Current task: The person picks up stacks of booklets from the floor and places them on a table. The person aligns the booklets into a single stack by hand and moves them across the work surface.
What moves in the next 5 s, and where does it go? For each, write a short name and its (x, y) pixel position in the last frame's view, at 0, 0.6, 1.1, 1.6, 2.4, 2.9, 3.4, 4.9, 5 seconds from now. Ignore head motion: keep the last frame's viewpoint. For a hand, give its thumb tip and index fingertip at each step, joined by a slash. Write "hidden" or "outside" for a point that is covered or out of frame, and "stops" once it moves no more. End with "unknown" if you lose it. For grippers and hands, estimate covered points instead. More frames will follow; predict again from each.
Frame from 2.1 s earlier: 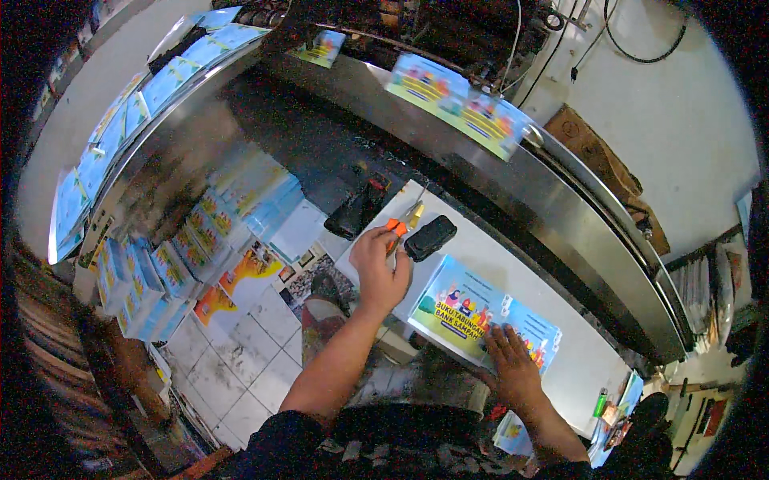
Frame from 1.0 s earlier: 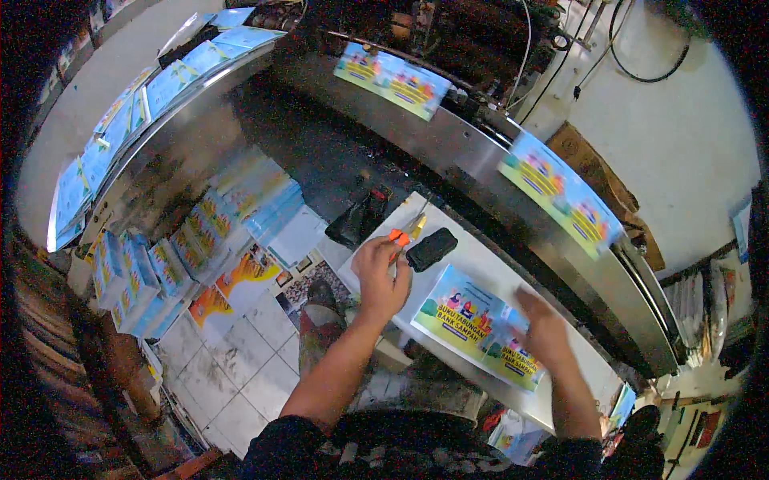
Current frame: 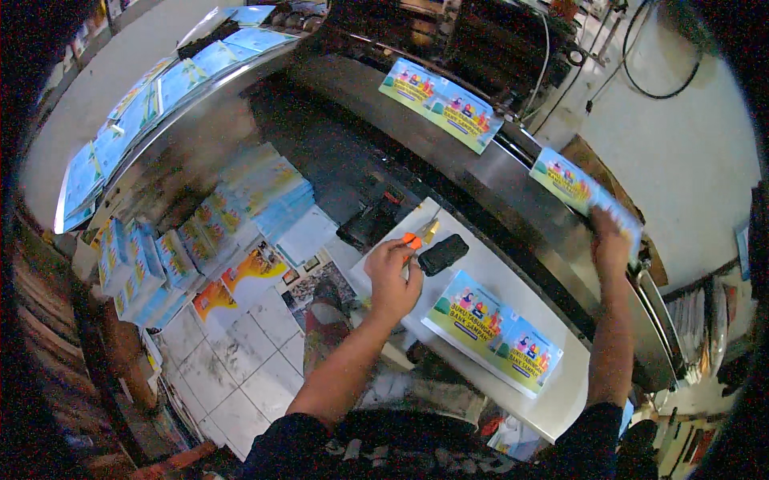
blue and yellow booklet: (585, 199) (433, 107) (433, 107) (433, 107) hidden hidden hidden hidden hidden
blue and yellow booklet: (495, 334) (490, 332) (501, 318) (566, 202) (436, 110) (436, 110) hidden hidden hidden
blue and yellow booklet: hidden hidden hidden (489, 335) (587, 224) (565, 206) (565, 206) hidden hidden
blue and yellow booklet: hidden hidden hidden hidden (488, 333) (488, 333) (485, 327) (439, 107) (439, 107)
right hand: (602, 227)/(601, 209) (482, 384)/(492, 352) (564, 322)/(561, 312) (573, 250)/(572, 230) (637, 247)/(634, 221) (537, 307)/(538, 284) (493, 376)/(504, 337) (487, 379)/(500, 347) (491, 376)/(500, 347)

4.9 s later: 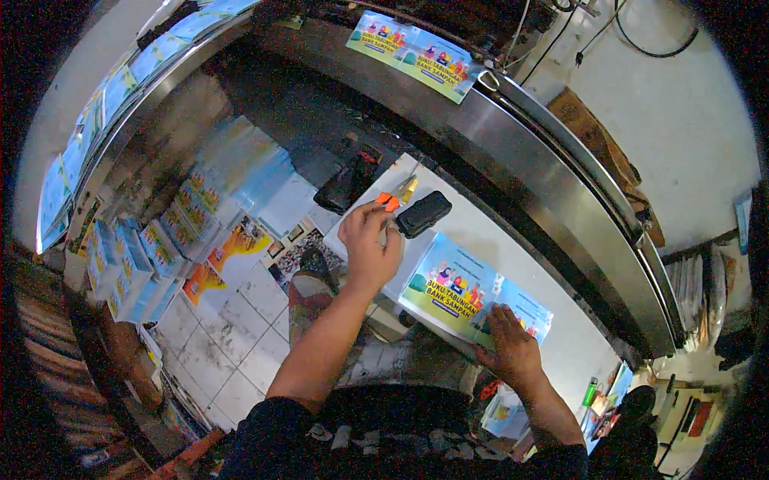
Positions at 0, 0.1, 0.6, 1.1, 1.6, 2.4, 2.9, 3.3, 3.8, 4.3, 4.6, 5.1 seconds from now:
blue and yellow booklet: (478, 296) (478, 296) (617, 96) (469, 88) (469, 88) (469, 88) hidden hidden hidden hidden hidden hidden
blue and yellow booklet: hidden hidden (475, 301) (475, 297) (543, 220) (410, 56) (410, 56) (410, 56) (410, 56) hidden hidden hidden
blue and yellow booklet: hidden hidden hidden hidden (474, 299) (474, 299) (475, 300) (618, 121) (409, 55) stops
blue and yellow booklet: hidden hidden hidden hidden hidden hidden hidden (479, 300) (478, 301) (546, 239) (580, 163) (314, 19)
right hand: (480, 349)/(492, 314) (483, 346)/(492, 315) (648, 177)/(648, 141) (481, 341)/(488, 299) (613, 236)/(614, 214) (475, 350)/(486, 308) (482, 348)/(484, 316) (649, 192)/(647, 163) (486, 330)/(489, 298) (619, 238)/(619, 218) (591, 194)/(587, 178) (481, 342)/(486, 310)

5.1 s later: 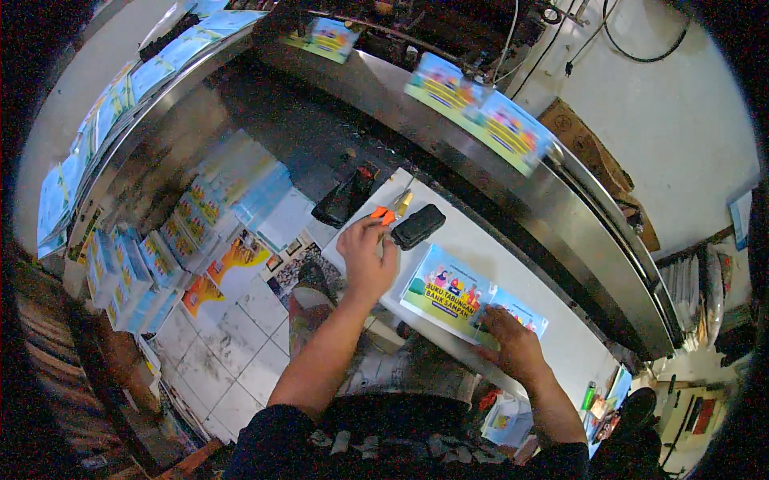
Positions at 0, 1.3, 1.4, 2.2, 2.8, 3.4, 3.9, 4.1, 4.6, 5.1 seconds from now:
blue and yellow booklet: (476, 304) (470, 105) (470, 105) (470, 105) (470, 105) hidden hidden hidden hidden hidden
blue and yellow booklet: hidden (475, 302) (475, 302) (561, 176) (561, 176) (561, 176) (561, 176) (561, 176) hidden hidden
blue and yellow booklet: hidden hidden hidden (477, 305) (474, 302) (618, 106) (403, 72) stops
blue and yellow booklet: hidden hidden hidden hidden hidden (474, 307) (474, 307) (474, 306) (610, 114) (556, 174)
right hand: (480, 348)/(484, 317) (478, 346)/(487, 317) (481, 345)/(488, 318) (553, 242)/(552, 223) (486, 343)/(493, 314) (636, 183)/(632, 154) (476, 346)/(481, 310) (480, 349)/(482, 317) (628, 181)/(627, 153) (488, 334)/(492, 305)

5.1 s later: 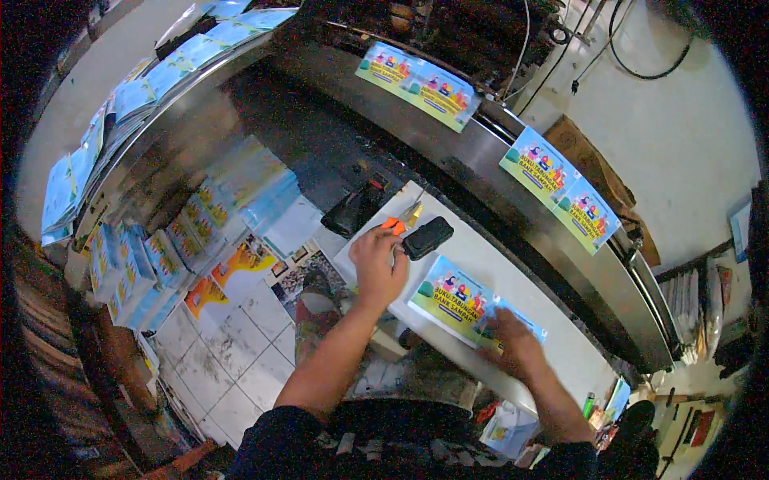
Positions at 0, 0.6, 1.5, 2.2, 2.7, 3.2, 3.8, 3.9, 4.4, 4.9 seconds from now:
blue and yellow booklet: (477, 314) (542, 247) (421, 86) (421, 86) (421, 86) hidden hidden hidden hidden hidden
blue and yellow booklet: hidden (481, 315) (481, 315) (595, 131) (422, 89) (422, 89) (422, 89) (422, 89) (422, 89) hidden
blue and yellow booklet: hidden hidden hidden (479, 315) (479, 315) (492, 303) (557, 183) stops
blue and yellow booklet: hidden hidden hidden hidden hidden hidden (478, 317) (478, 317) (477, 315) (615, 117)
right hand: (492, 342)/(496, 315) (603, 253)/(601, 235) (483, 362)/(493, 334) (616, 187)/(614, 163) (485, 352)/(493, 322) (554, 305)/(554, 297) (566, 238)/(565, 219) (533, 281)/(540, 258) (489, 352)/(495, 324) (635, 192)/(636, 165)

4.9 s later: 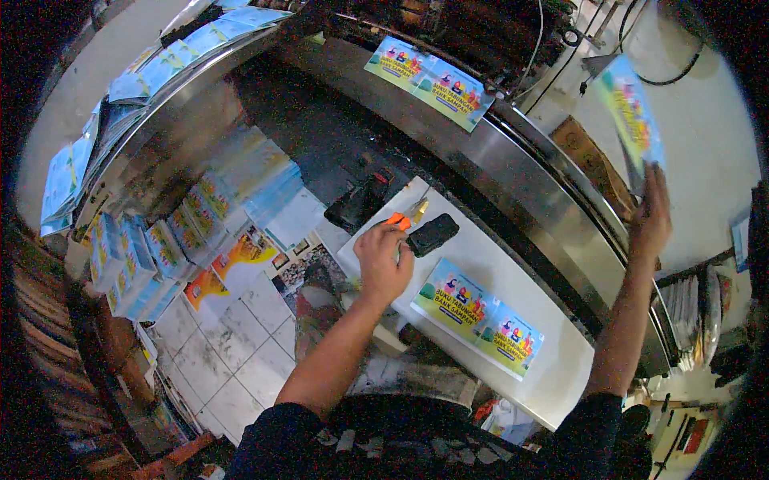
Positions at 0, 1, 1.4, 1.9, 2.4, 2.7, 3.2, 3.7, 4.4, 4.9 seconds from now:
blue and yellow booklet: (628, 124) (445, 86) (445, 86) (445, 86) hidden hidden hidden hidden hidden hidden
blue and yellow booklet: (479, 318) (475, 331) (596, 176) (437, 83) (437, 83) (437, 83) (437, 83) hidden hidden hidden
left hand: (407, 247)/(407, 236) (409, 247)/(409, 236) (409, 246)/(408, 235) (406, 247)/(406, 235) (409, 249)/(409, 237) (413, 245)/(412, 232) (302, 254)/(298, 245) (191, 317)/(204, 325) (186, 266)/(181, 264) (191, 263)/(184, 258)
right hand: (643, 199)/(646, 172) (478, 370)/(487, 339) (633, 235)/(632, 206) (514, 299)/(520, 273) (501, 314)/(517, 285) (557, 312)/(572, 302) (530, 280)/(542, 268) (514, 290)/(526, 275) (440, 284)/(452, 273) (437, 286)/(450, 277)

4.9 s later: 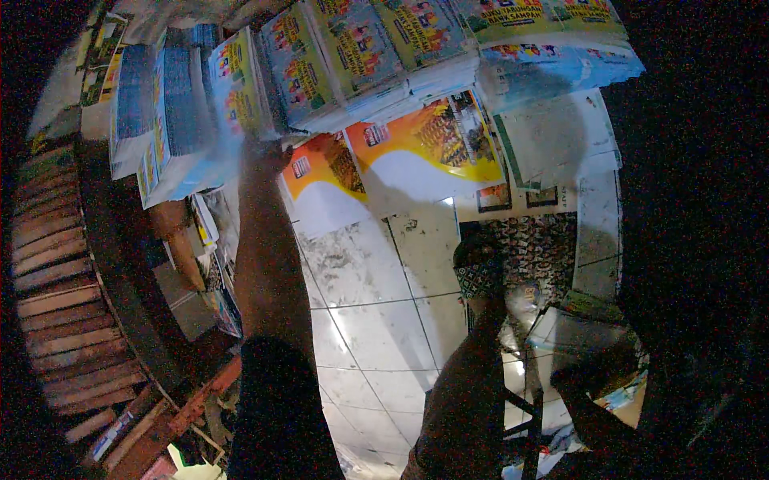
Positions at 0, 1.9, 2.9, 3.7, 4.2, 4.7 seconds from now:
thick stack of blue booklets: (246, 86) (205, 203) hidden hidden hidden hidden
left hand: (290, 132)/(279, 115) (241, 290)/(248, 260) unknown
right hand: (627, 437)/(640, 430) outside outside outside unknown

